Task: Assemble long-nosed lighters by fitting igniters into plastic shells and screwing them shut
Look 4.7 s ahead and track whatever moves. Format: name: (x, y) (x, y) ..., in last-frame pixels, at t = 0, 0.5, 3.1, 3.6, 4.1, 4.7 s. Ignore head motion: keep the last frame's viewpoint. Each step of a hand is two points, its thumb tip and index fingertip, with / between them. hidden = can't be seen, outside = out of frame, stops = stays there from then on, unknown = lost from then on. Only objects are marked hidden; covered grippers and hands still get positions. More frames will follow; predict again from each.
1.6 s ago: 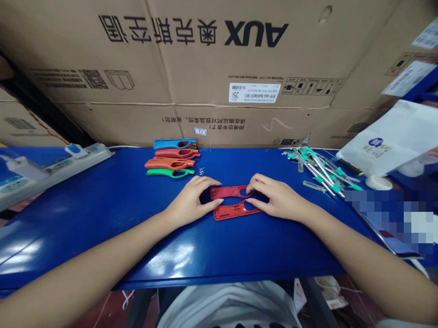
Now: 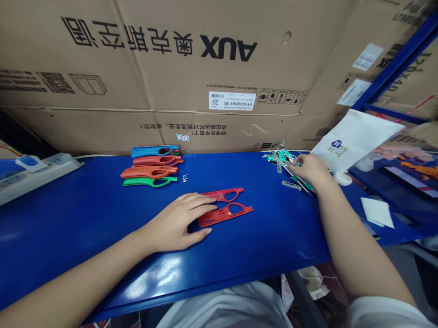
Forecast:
igniter with wires and green-tipped metal tube: hidden hidden (283, 149) (281, 157) (283, 159) (265, 164)
right hand: (287, 166)/(293, 167) (294, 153)/(295, 153) (286, 152)/(285, 151) (277, 159)/(279, 155) (276, 159)/(277, 154) (261, 167)/(261, 169)

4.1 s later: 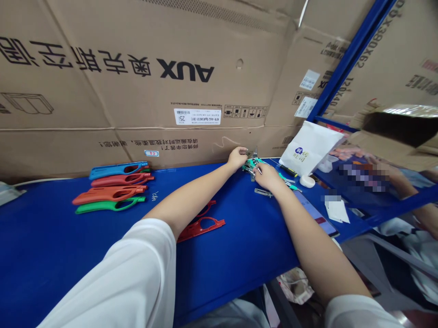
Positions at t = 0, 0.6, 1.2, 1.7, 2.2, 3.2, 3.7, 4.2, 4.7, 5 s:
red lighter shell half: (198, 229) (198, 229) (196, 230) (198, 230) (192, 231) (190, 227) (191, 226) (189, 227) stops
igniter with wires and green-tipped metal tube: (255, 169) (236, 176) (223, 191) (219, 193) (218, 194) (206, 204) (207, 211) (209, 212) (212, 213) (209, 210)
right hand: (248, 169)/(249, 164) (232, 179)/(233, 181) (222, 193)/(219, 189) (218, 196)/(217, 196) (216, 196)/(215, 194) (208, 208)/(205, 209) (206, 214)/(203, 216) (213, 215)/(204, 210) (215, 218)/(218, 214) (212, 213)/(216, 213)

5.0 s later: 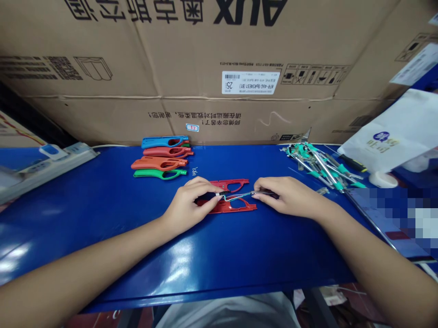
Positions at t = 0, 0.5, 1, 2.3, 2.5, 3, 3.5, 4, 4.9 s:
igniter with wires and green-tipped metal tube: (253, 193) (255, 189) (256, 191) (256, 191) (257, 193) (257, 204) (256, 205) (256, 206) (251, 207)
left hand: (221, 196)/(225, 193) (223, 201)/(228, 197) (220, 193)/(226, 189) (222, 197)/(228, 193) (221, 199)/(228, 194) (224, 200)/(228, 197) (224, 202)/(229, 200) stops
right hand: (255, 196)/(258, 197) (257, 192)/(259, 190) (258, 192)/(260, 190) (258, 194)/(257, 194) (259, 197)/(260, 197) (265, 205)/(264, 206) (263, 207)/(265, 208) (262, 207)/(265, 211) (249, 212)/(247, 210)

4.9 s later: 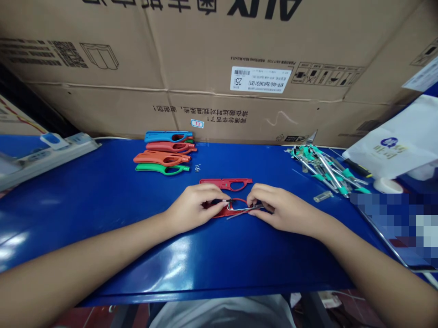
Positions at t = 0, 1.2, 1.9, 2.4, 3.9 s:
right hand: (252, 212)/(250, 210) (252, 211)/(248, 212) (253, 213)/(251, 213) (245, 215)/(241, 212) (242, 215)/(239, 212)

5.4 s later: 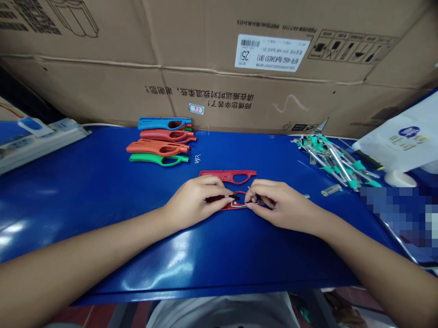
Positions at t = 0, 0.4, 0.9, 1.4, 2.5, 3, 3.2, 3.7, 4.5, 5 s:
igniter with wires and green-tipped metal tube: (253, 200) (254, 200) (254, 198) (256, 196) (259, 195) (259, 196) (260, 196) (263, 197) (261, 201) (260, 197)
left hand: (231, 201)/(235, 197) (232, 201)/(235, 198) (231, 204)/(238, 202) (234, 213)/(235, 200) (236, 210)/(240, 193) (239, 214)/(243, 197) (239, 214)/(244, 201) (235, 207)/(240, 198) (232, 206)/(242, 202) (232, 206)/(240, 204)
right hand: (252, 204)/(249, 206) (250, 205)/(249, 206) (249, 200)/(249, 204) (254, 198)/(254, 202) (251, 196)/(252, 199) (246, 195)/(252, 202) (246, 195)/(252, 202) (259, 202)/(253, 204) (261, 206)/(257, 208) (263, 203)/(253, 202)

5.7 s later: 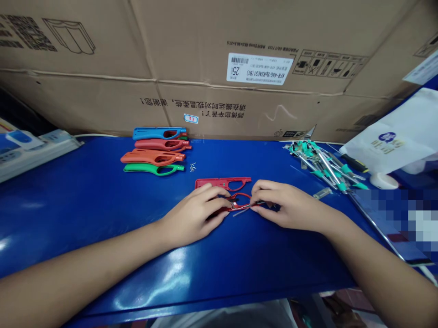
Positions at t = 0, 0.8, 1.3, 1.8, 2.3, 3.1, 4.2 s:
igniter with wires and green-tipped metal tube: (257, 204) (268, 201) stops
small clear gas tank: hidden hidden hidden (293, 158) (285, 161) (284, 163) (268, 164)
right hand: (256, 209)/(251, 209) (303, 164)/(308, 161) (299, 165)/(306, 168) (290, 162)/(298, 166) (287, 163)/(293, 165) (299, 157)/(299, 162) (261, 161)/(261, 164)

